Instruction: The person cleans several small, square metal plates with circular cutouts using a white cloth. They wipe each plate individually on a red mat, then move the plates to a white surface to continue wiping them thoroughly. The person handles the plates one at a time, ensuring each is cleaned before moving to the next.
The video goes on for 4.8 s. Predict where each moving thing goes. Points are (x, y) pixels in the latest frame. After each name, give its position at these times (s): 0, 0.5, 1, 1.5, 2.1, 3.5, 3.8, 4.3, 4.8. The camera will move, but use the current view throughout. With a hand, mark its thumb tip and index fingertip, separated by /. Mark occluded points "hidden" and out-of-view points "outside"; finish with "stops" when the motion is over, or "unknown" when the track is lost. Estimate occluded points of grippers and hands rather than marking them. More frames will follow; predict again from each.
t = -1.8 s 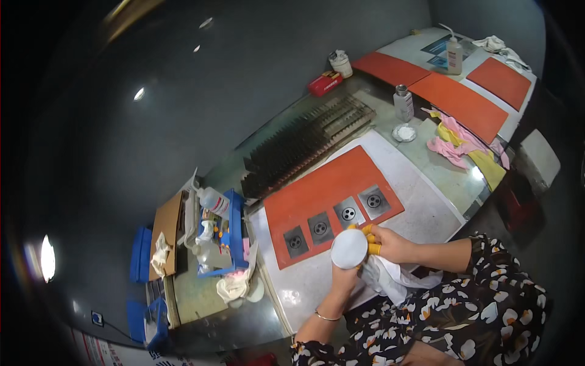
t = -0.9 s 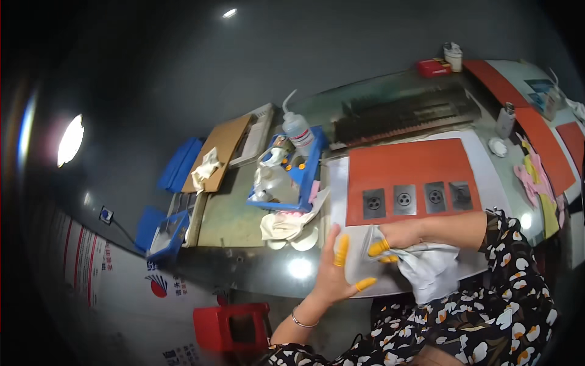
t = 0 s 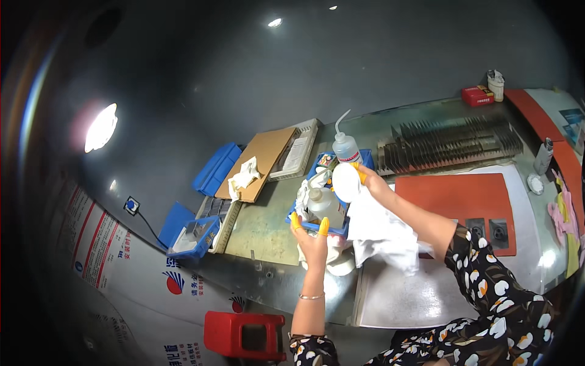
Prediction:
white wiping cloth wrapped around a round pad: (375, 224) (368, 199) (364, 195) (517, 280) (558, 286) (485, 264) (466, 284) (411, 272) (516, 290)
left hand: (327, 220)/(298, 211) (334, 212)/(317, 206) (327, 209)/(315, 204) (439, 204)/(435, 181) (564, 243)/(566, 240) (434, 280)/(440, 258) (388, 264)/(379, 238) (379, 256)/(374, 237) (385, 261)/(376, 236)
right hand: (350, 177)/(341, 171) (310, 190)/(302, 186) (287, 214)/(280, 210) (512, 246)/(504, 239) (561, 257)/(567, 254) (471, 228)/(476, 220) (445, 243)/(449, 231) (394, 241)/(397, 235) (517, 256)/(509, 256)

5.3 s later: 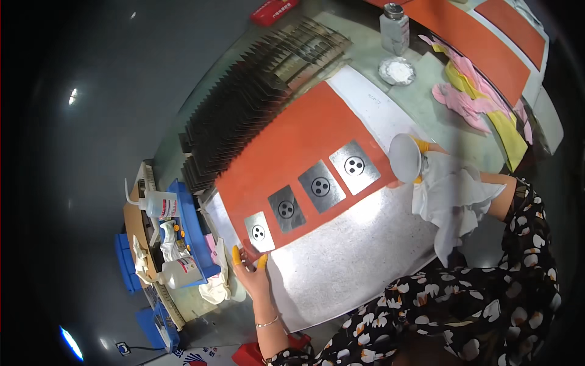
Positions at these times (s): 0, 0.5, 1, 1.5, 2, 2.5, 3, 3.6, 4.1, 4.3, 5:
white wiping cloth wrapped around a round pad: (443, 190) (481, 199) (474, 188) (473, 187) hidden hidden hidden hidden (469, 221) (439, 225) (432, 237)
square metal plate with circular cutouts: (355, 167) (355, 167) (365, 123) (406, 200) stops
square metal plate with circular cutouts: (321, 187) (321, 187) (321, 187) (329, 155) (359, 203) (370, 223) stops
square metal plate with circular cutouts: (286, 209) (286, 209) (286, 209) (286, 209) (286, 209) (288, 185) (329, 246) stops
square metal plate with circular cutouts: (259, 232) (259, 232) (259, 232) (259, 232) (259, 232) (259, 232) (259, 232) (256, 231) (273, 270) stops
left hand: (267, 257)/(238, 246) (343, 171)/(301, 135) (381, 135)/(350, 101) (361, 181)/(317, 133) (374, 211)/(348, 170) (305, 198)/(277, 159) (332, 268)/(299, 226) (278, 238)/(243, 207) (338, 281)/(312, 264) (411, 260)/(400, 236) (413, 265)/(405, 242)
right hand: (414, 142)/(401, 147) (452, 151)/(437, 156) (456, 141)/(442, 137) (454, 134)/(442, 133) unknown

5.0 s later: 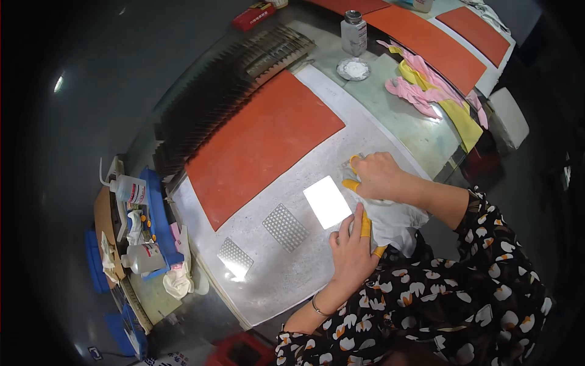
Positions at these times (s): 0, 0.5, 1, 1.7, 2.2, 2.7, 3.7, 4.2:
white wiping cloth wrapped around a round pad: (391, 218) (397, 238) (364, 223) (373, 248) (328, 244) (345, 259) (289, 276) (347, 286)
left hand: (375, 249)/(364, 225) (350, 256)/(337, 233) (346, 254)/(332, 234) (329, 269)/(320, 251) (313, 270)/(302, 255) (315, 278)/(302, 264) (269, 290)/(258, 284) (269, 256)/(232, 236)
right hand: (350, 185)/(361, 170) (363, 210)/(375, 196) (319, 199)/(329, 181) (331, 228)/(346, 212) (276, 219)/(286, 202) (297, 242)/(306, 224) (243, 261)/(243, 250) (324, 296)/(319, 283)

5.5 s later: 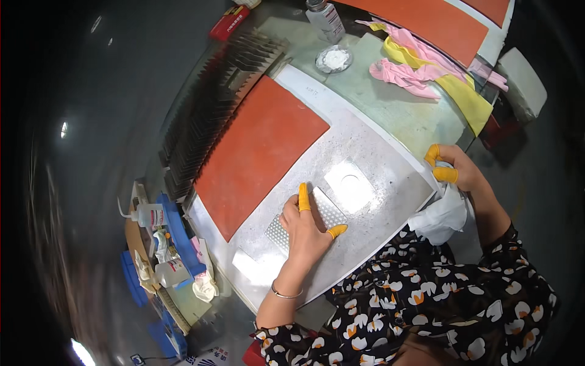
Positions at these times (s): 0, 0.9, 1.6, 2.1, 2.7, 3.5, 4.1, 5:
white wiping cloth wrapped around a round pad: (441, 212) (442, 209) (447, 210) (448, 210) (408, 148) (392, 149) (441, 164) (443, 167)
square metal plate with circular cutouts: (325, 210) (304, 218) stops
square metal plate with circular cutouts: (281, 232) hidden (288, 250) (273, 240) stops
left hand: (341, 229)/(304, 186) (316, 242)/(285, 209) (301, 258)/(274, 225) (285, 266)/(250, 242) (378, 245)/(367, 221) (377, 243)/(368, 222) (285, 270)/(241, 246) (272, 275)/(236, 254)
right hand: (432, 178)/(432, 171) (434, 179)/(432, 171) (437, 178)/(433, 172) (437, 179)/(433, 172) (352, 159)/(349, 154) (327, 161)/(323, 153) (415, 145)/(415, 137) (413, 128)/(415, 123)

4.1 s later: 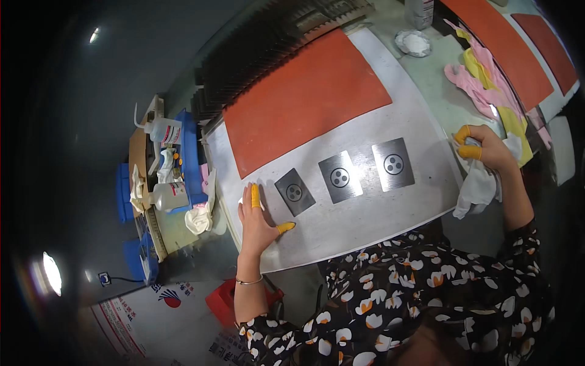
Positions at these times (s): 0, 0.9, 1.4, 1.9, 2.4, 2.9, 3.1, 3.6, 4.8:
white wiping cloth wrapped around a round pad: (477, 183) (476, 187) (471, 193) (418, 191) (421, 239) (373, 210) (378, 235) (336, 213) (320, 258)
square metal plate with circular cutouts: (250, 205) (259, 219) (261, 212) stops
left hand: (291, 226)/(256, 187) (277, 226)/(248, 194) (289, 230)/(269, 208) (398, 233)/(391, 204) (368, 236)/(360, 213) (355, 236)/(347, 215) (350, 247)/(345, 223) (318, 245)/(309, 229) (276, 254)/(270, 242)
right hand: (462, 155)/(464, 148) (465, 139)/(468, 136) (457, 151)/(464, 147) (381, 142)/(391, 129) (390, 203)/(404, 188) (329, 166)/(343, 153) (341, 200)/(358, 187) (288, 177)/(296, 166) (285, 242)/(294, 229)

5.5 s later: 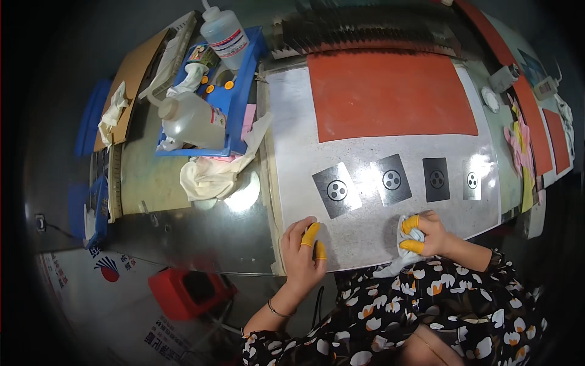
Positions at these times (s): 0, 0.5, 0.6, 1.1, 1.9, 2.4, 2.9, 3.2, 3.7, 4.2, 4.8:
white wiping cloth wrapped around a round pad: (409, 249) (408, 249) (410, 250) (375, 218) (442, 254) (443, 257) (446, 259) (442, 259) (434, 258) (424, 259) (465, 243)
left hand: (318, 247)/(315, 226) (333, 219)/(320, 180) (318, 221)/(306, 185) (337, 253)/(332, 229) (321, 251)/(327, 229) (319, 251)/(324, 228) (320, 246)/(321, 227) (319, 244)/(319, 226) (316, 244)/(316, 228) (315, 244)/(312, 227) (411, 201)/(421, 159)
right hand: (399, 247)/(406, 232) (400, 244)/(408, 232) (399, 243)/(407, 231) (332, 180)/(339, 167) (426, 247)/(433, 237) (428, 248)/(432, 238) (422, 252)/(428, 240) (421, 257)/(424, 242) (418, 260)/(416, 244) (419, 266)/(419, 251) (449, 224)/(455, 215)

